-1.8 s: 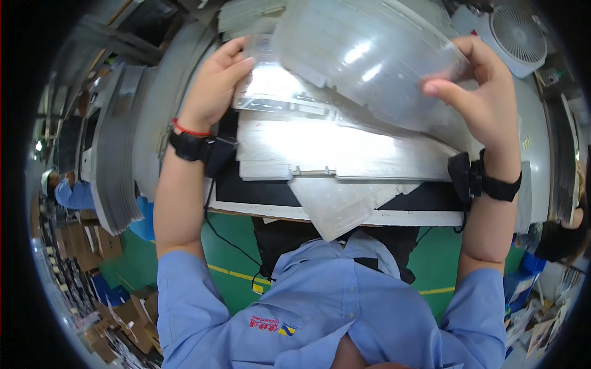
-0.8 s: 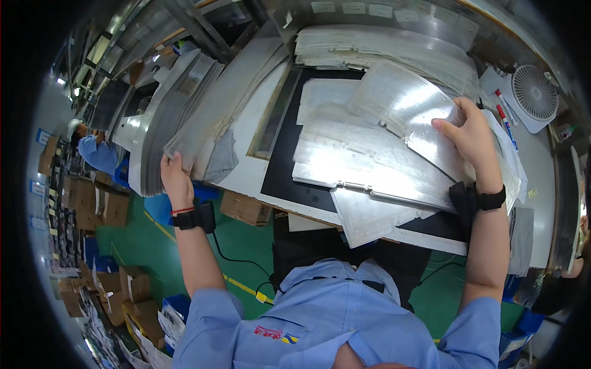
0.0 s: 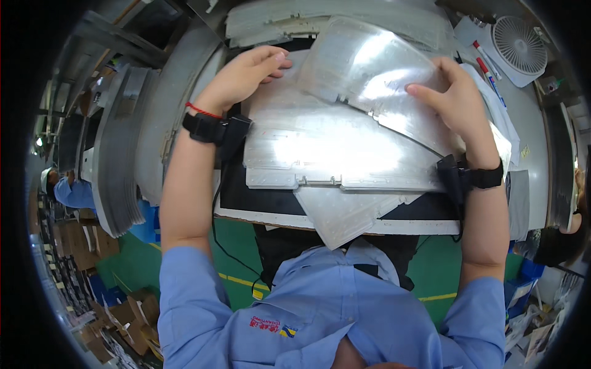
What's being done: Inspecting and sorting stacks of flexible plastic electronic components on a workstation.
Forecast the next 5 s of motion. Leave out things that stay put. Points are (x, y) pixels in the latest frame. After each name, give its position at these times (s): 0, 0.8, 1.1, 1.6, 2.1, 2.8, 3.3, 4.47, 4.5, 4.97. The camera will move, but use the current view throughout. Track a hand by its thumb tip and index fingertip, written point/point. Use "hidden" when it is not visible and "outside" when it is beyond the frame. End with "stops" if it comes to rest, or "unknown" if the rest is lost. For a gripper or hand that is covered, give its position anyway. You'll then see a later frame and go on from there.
bunch of translucent plastic circuit sheets: (379, 81) (402, 86) (360, 103) (339, 104) (344, 101) (350, 99) (349, 97) (357, 74) (360, 73) (356, 78)
translucent plastic circuit sheet: hidden hidden hidden hidden hidden hidden hidden (278, 101) (266, 100) (148, 108)
left hand: (278, 52)/(286, 53) (277, 105)/(279, 106) (266, 75)/(275, 65) (261, 57)/(281, 52) (269, 62)/(286, 46) (266, 60)/(290, 56) (270, 62)/(291, 53) (210, 74)/(221, 64) (193, 79)/(203, 69) (128, 189)/(129, 182)
right hand: (413, 89)/(428, 74) (461, 129)/(479, 80) (429, 133)/(437, 88) (394, 110)/(400, 85) (399, 108)/(407, 84) (405, 102)/(414, 85) (403, 103)/(411, 85) (422, 89)/(435, 81) (422, 90)/(435, 82) (413, 95)/(425, 82)

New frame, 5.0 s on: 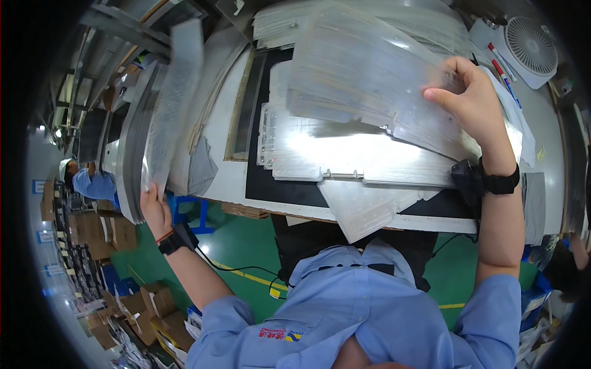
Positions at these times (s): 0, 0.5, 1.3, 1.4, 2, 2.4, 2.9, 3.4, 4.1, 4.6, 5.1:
bunch of translucent plastic circuit sheets: (374, 78) (377, 78) (370, 102) (370, 101) (361, 101) (369, 91) (373, 93) (383, 86) stops
translucent plastic circuit sheet: (174, 106) (217, 84) stops
left hand: (151, 182)/(152, 175) (173, 93)/(182, 78) (298, 73)/(310, 51) (299, 72)/(311, 51) (306, 70)/(320, 56) (302, 73)/(318, 58) (294, 72)/(309, 56) (297, 66)/(316, 56) (297, 78)/(306, 60) (288, 74)/(296, 61) (286, 71)/(292, 57)
right hand: (427, 94)/(438, 82) (423, 94)/(435, 81) (417, 109)/(422, 83) (418, 108)/(424, 82) (410, 152)/(408, 77) (410, 120)/(422, 65) (417, 97)/(431, 88) (422, 88)/(437, 84) (426, 85)/(442, 77) stops

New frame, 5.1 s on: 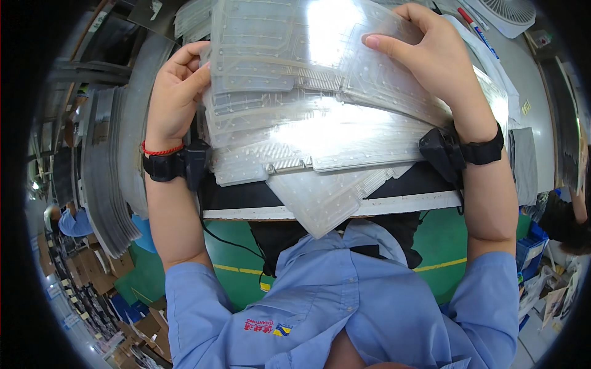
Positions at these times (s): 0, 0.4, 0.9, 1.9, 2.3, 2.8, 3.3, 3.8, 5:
bunch of translucent plastic circuit sheets: (319, 51) (307, 46) (307, 41) (309, 72) (318, 70) (318, 69) (321, 65) (321, 63) (321, 61)
translucent plastic circuit sheet: hidden (290, 102) (115, 101) (145, 96) stops
left hand: (210, 63)/(217, 45) (214, 73)/(226, 60) (116, 211)/(118, 202) (216, 52)/(244, 21) (221, 51)/(241, 34) (221, 54)/(250, 46) (220, 57)/(238, 54) (220, 54)/(241, 42) (205, 56)/(226, 41)
right hand: (380, 41)/(399, 24) (380, 37)/(395, 26) (375, 44)/(389, 33) (366, 67)/(369, 44) (370, 69)/(378, 41) (373, 58)/(384, 35) (380, 50)/(393, 28) (380, 48)/(392, 25) (375, 50)/(393, 27)

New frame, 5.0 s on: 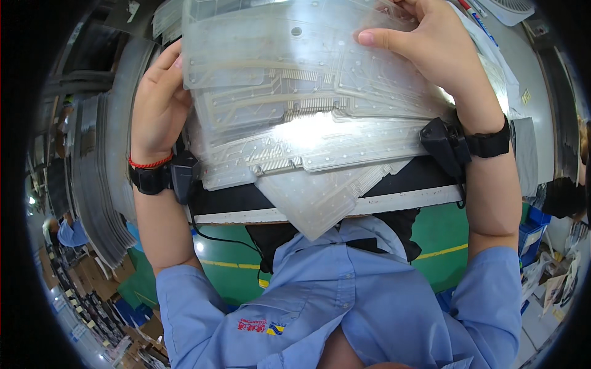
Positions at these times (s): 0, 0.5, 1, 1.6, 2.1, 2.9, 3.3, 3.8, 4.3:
left hand: (179, 57)/(202, 38) (174, 57)/(191, 55) (184, 52)/(208, 40) (183, 68)/(198, 40) (192, 72)/(203, 35) (184, 52)/(211, 34) (177, 54)/(204, 34) (181, 55)/(204, 33) (200, 75)/(217, 67)
right hand: (366, 36)/(385, 11) (366, 29)/(385, 7) (368, 24)/(389, 3) (373, 23)/(393, 6) (362, 39)/(370, 10) (372, 30)/(387, 12) (373, 27)/(388, 11) (370, 30)/(385, 12) (375, 25)/(391, 10)

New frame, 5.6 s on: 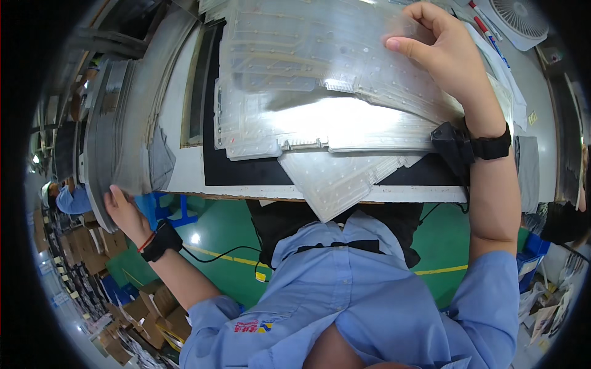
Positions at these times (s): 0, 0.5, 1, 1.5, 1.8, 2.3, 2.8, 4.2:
bunch of translucent plastic circuit sheets: (332, 51) (338, 55) (322, 59) (319, 57) (313, 59) (319, 51) (320, 53) (321, 69)
translucent plastic circuit sheet: (146, 101) (156, 77) stops
left hand: (112, 189)/(112, 184) (220, 65)/(221, 57) (227, 73)/(235, 60) (212, 75)/(232, 66) (215, 74)/(236, 64) (223, 72)/(235, 62) (219, 68)/(227, 49) (244, 31)/(276, 14)
right hand: (392, 43)/(404, 29) (386, 46)/(394, 31) (382, 43)/(391, 32) (380, 41)/(391, 31) (369, 40)/(382, 29) (391, 32)/(395, 21) (393, 33)/(397, 22) (383, 68)/(379, 27)

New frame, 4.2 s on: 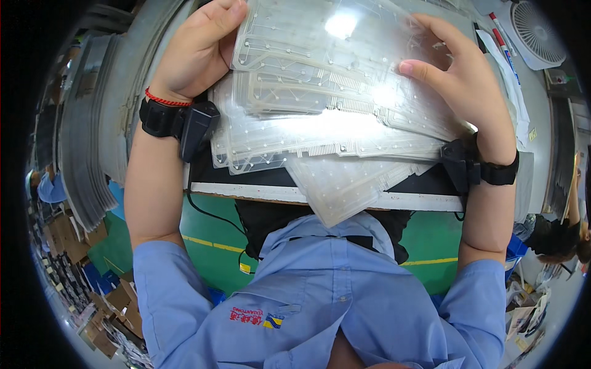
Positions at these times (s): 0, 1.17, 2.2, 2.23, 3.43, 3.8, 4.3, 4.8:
bunch of translucent plastic circuit sheets: (342, 57) (360, 61) (370, 58) (369, 59) (367, 50) (368, 49) (378, 35) (371, 33)
left hand: outside (264, 26)/outside (257, 22)/outside (256, 23)/outside (248, 14)/outside (244, 13)/outside outside (248, 12)/(256, 1)
right hand: (407, 66)/(410, 21) (413, 58)/(420, 34) (424, 49)/(445, 45) (424, 49)/(446, 45) (432, 43)/(456, 38) (435, 40)/(457, 40) (438, 35)/(450, 32) (436, 38)/(448, 29)

